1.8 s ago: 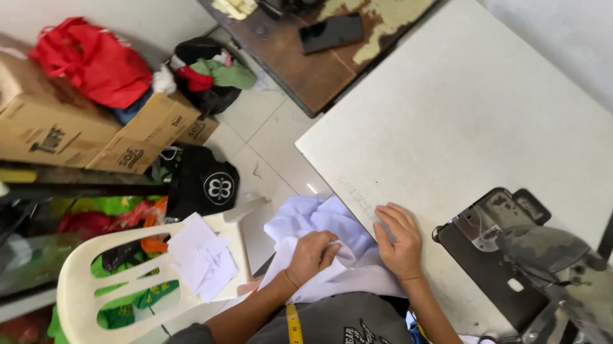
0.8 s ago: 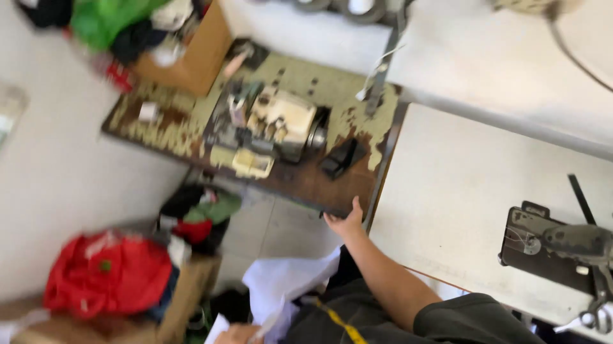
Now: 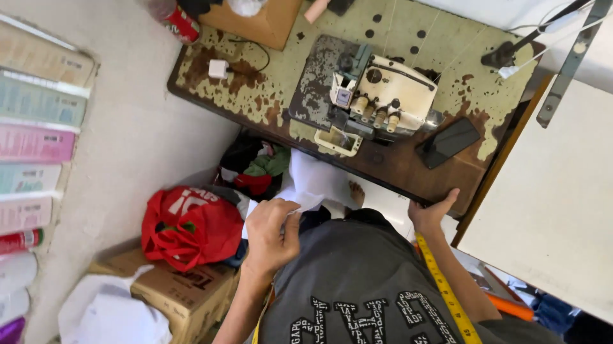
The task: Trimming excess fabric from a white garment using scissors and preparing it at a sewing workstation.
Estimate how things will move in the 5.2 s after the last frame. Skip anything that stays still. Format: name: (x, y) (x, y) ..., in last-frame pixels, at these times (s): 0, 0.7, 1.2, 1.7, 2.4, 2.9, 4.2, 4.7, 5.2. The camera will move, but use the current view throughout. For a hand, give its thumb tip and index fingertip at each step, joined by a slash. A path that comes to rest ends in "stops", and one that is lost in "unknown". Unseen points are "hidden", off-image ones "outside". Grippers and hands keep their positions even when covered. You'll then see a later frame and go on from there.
white garment: (311, 186) (288, 134) (288, 127) (291, 123) (292, 117) (304, 117) (300, 122) (300, 116) (297, 123)
black smartphone: (447, 142) (447, 142) (447, 142) (447, 142) (447, 142) (447, 142) (456, 132) (448, 137) (448, 137)
left hand: (296, 209)/(299, 208) (318, 105)/(315, 100) (320, 125)/(325, 115) (322, 121)/(328, 110) (319, 119)/(325, 106) (293, 109)/(277, 82) (276, 114)/(273, 114) (273, 120)/(273, 124) (283, 138)/(280, 141)
right hand: (462, 185)/(430, 201) (307, 148)/(303, 154) (315, 162)/(309, 168) (316, 153)/(314, 154) (319, 154)/(315, 157) (316, 146)/(317, 146) (431, 135)/(458, 150) (321, 139)/(329, 135) (312, 145)/(310, 146)

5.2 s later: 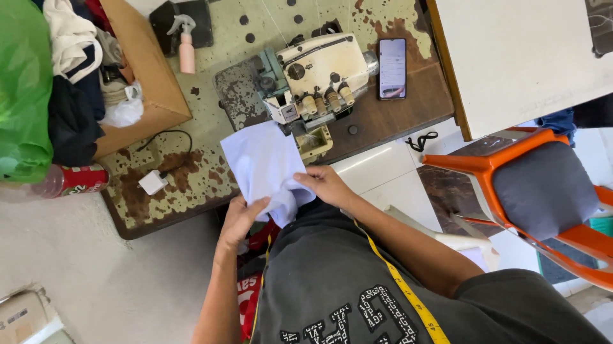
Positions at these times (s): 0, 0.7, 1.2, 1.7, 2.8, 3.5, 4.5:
white garment: (268, 170) (269, 164) (264, 153) (263, 150) (258, 153) (254, 146) (248, 151)
left hand: (271, 195)/(270, 198) (277, 183)/(277, 201) (269, 169)/(267, 190) (279, 196)/(271, 198) (252, 171)/(247, 186) (259, 191)/(249, 195) (207, 168)/(203, 169)
right hand: (296, 175)/(295, 177) (300, 174)/(298, 181) (295, 162)/(299, 172) (299, 167)/(297, 169) (296, 145)/(296, 156) (296, 164)/(296, 164) (307, 172)/(305, 176)

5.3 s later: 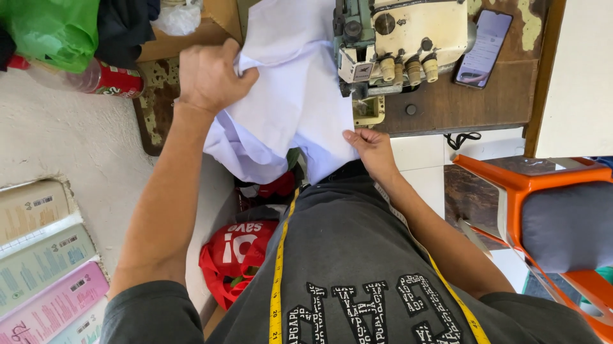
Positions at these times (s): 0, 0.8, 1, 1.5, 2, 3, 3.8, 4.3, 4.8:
white garment: (283, 96) (273, 89) (272, 90) (271, 91) (272, 91) (241, 95) (257, 90) (252, 80) (251, 72)
left hand: (248, 62)/(228, 65) (334, 120)/(327, 93) (336, 112)/(326, 80) (333, 90)/(325, 52) (327, 64)/(325, 30) (296, 105)/(298, 94) (337, 99)/(332, 63) (335, 73)/(329, 35) (334, 55)/(328, 16)
right hand: (346, 133)/(343, 139) (350, 131)/(349, 138) (347, 128)/(345, 136) (346, 129)/(341, 133) (345, 126)/(350, 141) (346, 145)/(342, 148) (346, 127)/(342, 132) (344, 109)/(338, 125) (344, 98)/(340, 121)

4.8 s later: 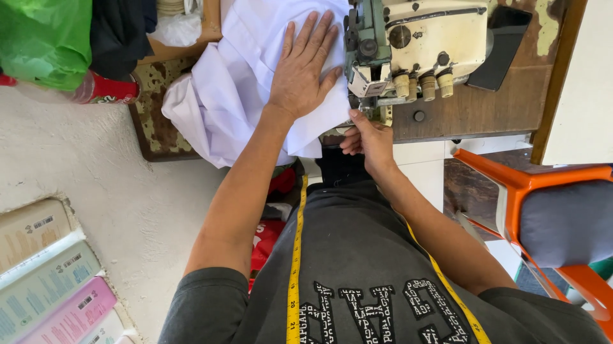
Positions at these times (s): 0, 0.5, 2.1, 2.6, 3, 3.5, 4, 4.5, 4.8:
white garment: (254, 84) (257, 65) (205, 169) (184, 247) outside outside (312, 324) (304, 273) (316, 239)
left hand: (342, 67)/(336, 25) (341, 46)/(335, 22) (45, 186)/(18, 197) (190, 278)/(195, 235) outside outside (259, 336)/(268, 327) (249, 294)/(210, 296) (292, 214)/(289, 214)
right hand: (351, 110)/(347, 133) (355, 130)/(347, 141) (265, 138)/(281, 151) (203, 298)/(167, 275) (303, 290)/(297, 289) (335, 328)/(330, 338) (328, 310)/(322, 312) (342, 236)/(341, 238) (338, 207)/(342, 213)

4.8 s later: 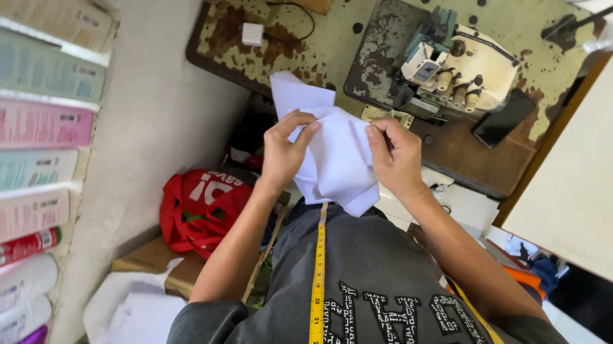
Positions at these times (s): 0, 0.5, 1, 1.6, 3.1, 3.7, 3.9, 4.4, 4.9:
white garment: (330, 153) (287, 131) (286, 89) (309, 72) (331, 97) (344, 95) (352, 112) (350, 109) (350, 94)
left hand: (321, 125)/(319, 123) (227, 86)/(225, 90) (297, 25)/(316, 26) (373, 73)/(377, 62) (383, 115)/(392, 100) (340, 88)/(315, 37) (340, 115)/(334, 99) (336, 112)/(329, 114) (326, 98)/(328, 96)
right hand: (370, 124)/(368, 134) (303, 117)/(306, 117) (317, 130)/(312, 130) (347, 133)/(343, 133) (362, 160)/(355, 160) (369, 144)/(362, 148) (369, 146)/(363, 151) (368, 147)/(364, 155) (371, 140)/(365, 148)

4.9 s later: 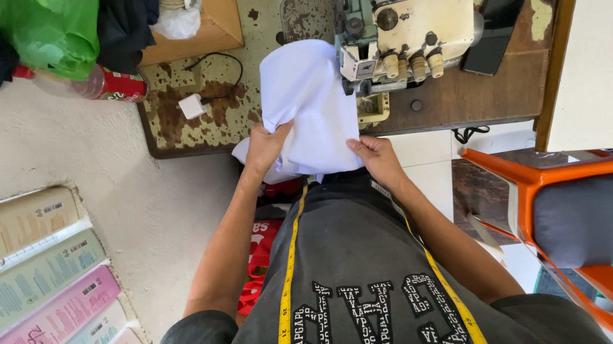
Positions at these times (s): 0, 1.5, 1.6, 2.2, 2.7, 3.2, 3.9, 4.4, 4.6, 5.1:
white garment: (308, 110) (300, 87) (299, 84) (299, 89) (291, 101) (286, 95) (284, 92) (273, 73) (262, 66) (251, 75)
left hand: (289, 127)/(290, 122) (277, 34)/(264, 52) (275, 24)/(259, 42) (286, 132)/(270, 113) (254, 116)/(256, 116) (246, 87)/(238, 76) (239, 58)/(234, 62) unknown
right hand: (353, 142)/(352, 153) (350, 121)/(348, 134) (350, 121)/(350, 136) (351, 127)/(347, 133) (348, 133)/(345, 141) (344, 126)/(342, 134) (349, 121)/(353, 132) (350, 123)/(351, 135) (348, 129)/(350, 142) (347, 132)/(342, 136)

